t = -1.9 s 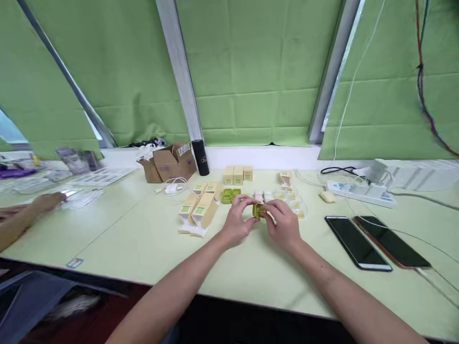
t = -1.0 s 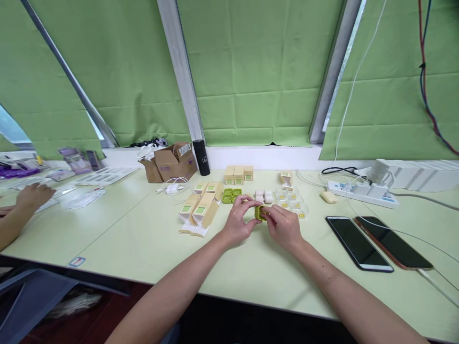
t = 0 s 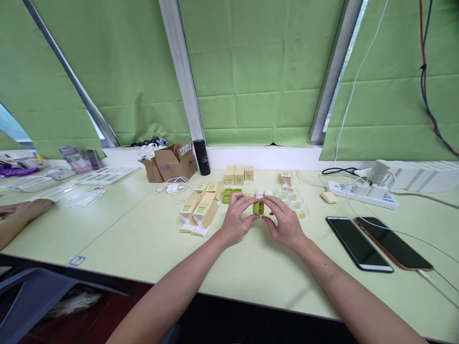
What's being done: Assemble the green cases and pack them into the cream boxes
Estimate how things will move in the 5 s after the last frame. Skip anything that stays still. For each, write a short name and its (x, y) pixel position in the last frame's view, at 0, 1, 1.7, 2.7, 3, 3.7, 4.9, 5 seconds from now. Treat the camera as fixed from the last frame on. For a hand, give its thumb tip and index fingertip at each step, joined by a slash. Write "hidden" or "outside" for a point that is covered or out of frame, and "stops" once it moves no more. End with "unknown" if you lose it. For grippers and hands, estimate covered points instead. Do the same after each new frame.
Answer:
left hand: (259, 214)/(260, 201) (258, 209)/(256, 209) (260, 209)/(255, 211) (258, 208)/(254, 209) (258, 208)/(254, 209) (248, 202)/(246, 205) (259, 216)/(259, 201) (259, 217)/(260, 202)
right hand: (267, 216)/(260, 199) (267, 216)/(260, 202) (265, 215)/(260, 203) (264, 214)/(261, 202) (264, 214)/(262, 202) (265, 212)/(264, 200) (265, 216)/(256, 209) (265, 216)/(256, 209)

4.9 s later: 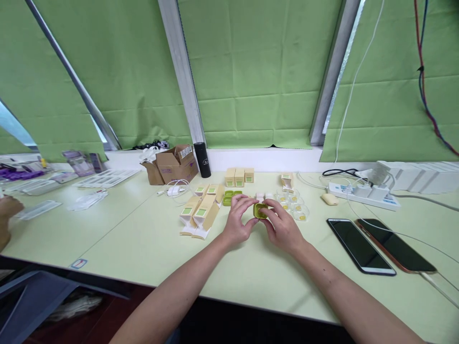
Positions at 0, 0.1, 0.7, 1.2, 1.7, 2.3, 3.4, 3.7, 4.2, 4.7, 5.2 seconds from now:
green case shell: (260, 211) (260, 211) (259, 210) (259, 210) (260, 208) (261, 210) (249, 202) (246, 202) (244, 199) (245, 199) (248, 203)
left hand: (259, 218)/(260, 203) (259, 219)/(260, 204) (259, 218)/(259, 203) (259, 218)/(259, 203) (257, 216)/(258, 200) (258, 218)/(261, 202) (255, 211)/(246, 198) (254, 212)/(245, 197) (250, 208)/(242, 193) (251, 208)/(245, 193) (253, 211)/(249, 195)
right hand: (265, 218)/(257, 211) (265, 219)/(256, 211) (265, 218)/(256, 212) (265, 217)/(255, 211) (265, 216)/(261, 207) (268, 205)/(266, 213) (266, 214)/(263, 207) (264, 210)/(261, 207) (264, 199)/(261, 203) (264, 211)/(268, 205) (262, 210)/(263, 205)

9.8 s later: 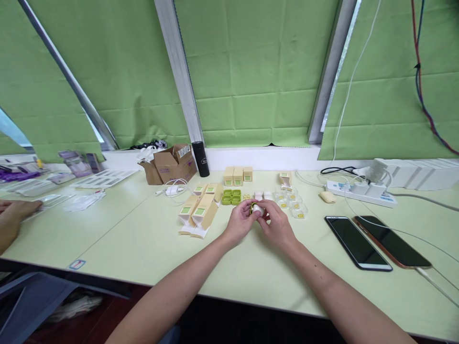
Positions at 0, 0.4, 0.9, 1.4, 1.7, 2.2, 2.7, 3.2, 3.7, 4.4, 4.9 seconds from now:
green case shell: (253, 206) (253, 206) (252, 206) (259, 203) (260, 206) (255, 205) (248, 200) (243, 200) stops
white plastic insert: (257, 209) (256, 209) (257, 206) (260, 198) hidden hidden hidden hidden hidden hidden hidden
clear plastic cover with yellow sticker: (301, 213) (301, 213) (301, 213) (301, 213) (301, 213) (301, 213) (293, 210) (263, 212) (260, 213) (270, 203) (265, 205)
left hand: (262, 212)/(259, 202) (262, 212)/(258, 202) (261, 210)/(256, 197) (250, 204)/(248, 194) (255, 214)/(262, 200) (257, 212)/(255, 198) (252, 203)/(248, 198) (249, 200)/(246, 196) (246, 199)/(244, 196) stops
right hand: (260, 215)/(255, 207) (260, 214)/(255, 207) (261, 214)/(260, 198) (263, 204)/(265, 198) (266, 201)/(263, 203) (265, 201)/(263, 210) (292, 209)/(295, 213) (270, 216)/(263, 206) (266, 220)/(264, 204) (279, 198)/(267, 197) (270, 204)/(267, 197)

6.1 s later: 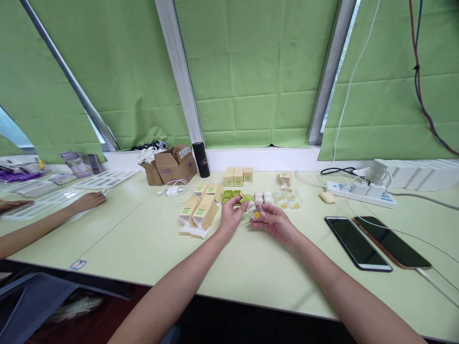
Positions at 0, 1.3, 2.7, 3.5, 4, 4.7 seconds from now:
green case shell: (245, 201) (252, 206) (255, 205) (259, 202) (255, 206) (256, 213)
clear plastic cover with yellow sticker: (256, 214) (255, 215) (262, 205) (263, 203) (260, 207) (256, 218)
left hand: (249, 202)/(246, 197) (256, 209)/(252, 200) (258, 215)/(252, 199) (256, 209)/(252, 197) (261, 215)/(254, 198) (263, 223)/(261, 209)
right hand: (260, 213)/(258, 208) (258, 216)/(256, 207) (265, 205)/(262, 198) (269, 202)/(267, 196) (261, 214)/(267, 195) (274, 203)/(274, 197)

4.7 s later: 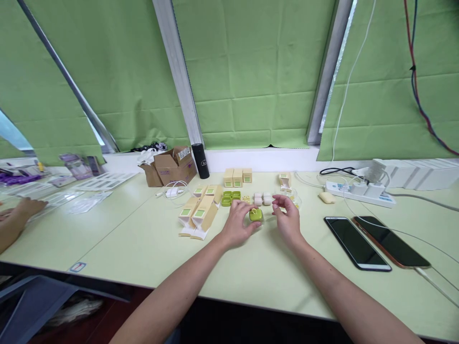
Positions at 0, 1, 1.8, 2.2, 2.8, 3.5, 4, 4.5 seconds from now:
green case shell: (255, 214) (259, 224) stops
clear plastic cover with yellow sticker: (256, 219) (258, 231) stops
cream cardboard box: (285, 181) (285, 179) (283, 162) (246, 174) (244, 189) (257, 210) (257, 216) (239, 193)
left hand: (262, 224)/(260, 210) (249, 209)/(253, 209) (243, 205)/(246, 205) (243, 198)/(245, 193) (245, 199)/(242, 192) (247, 212)/(250, 210) (256, 223)/(251, 217) (247, 206)/(236, 191)
right hand: (273, 203)/(273, 198) (283, 185)/(286, 185) (282, 176)/(291, 165) (257, 198)/(258, 177) (269, 211)/(261, 204) (276, 206)/(269, 199) stops

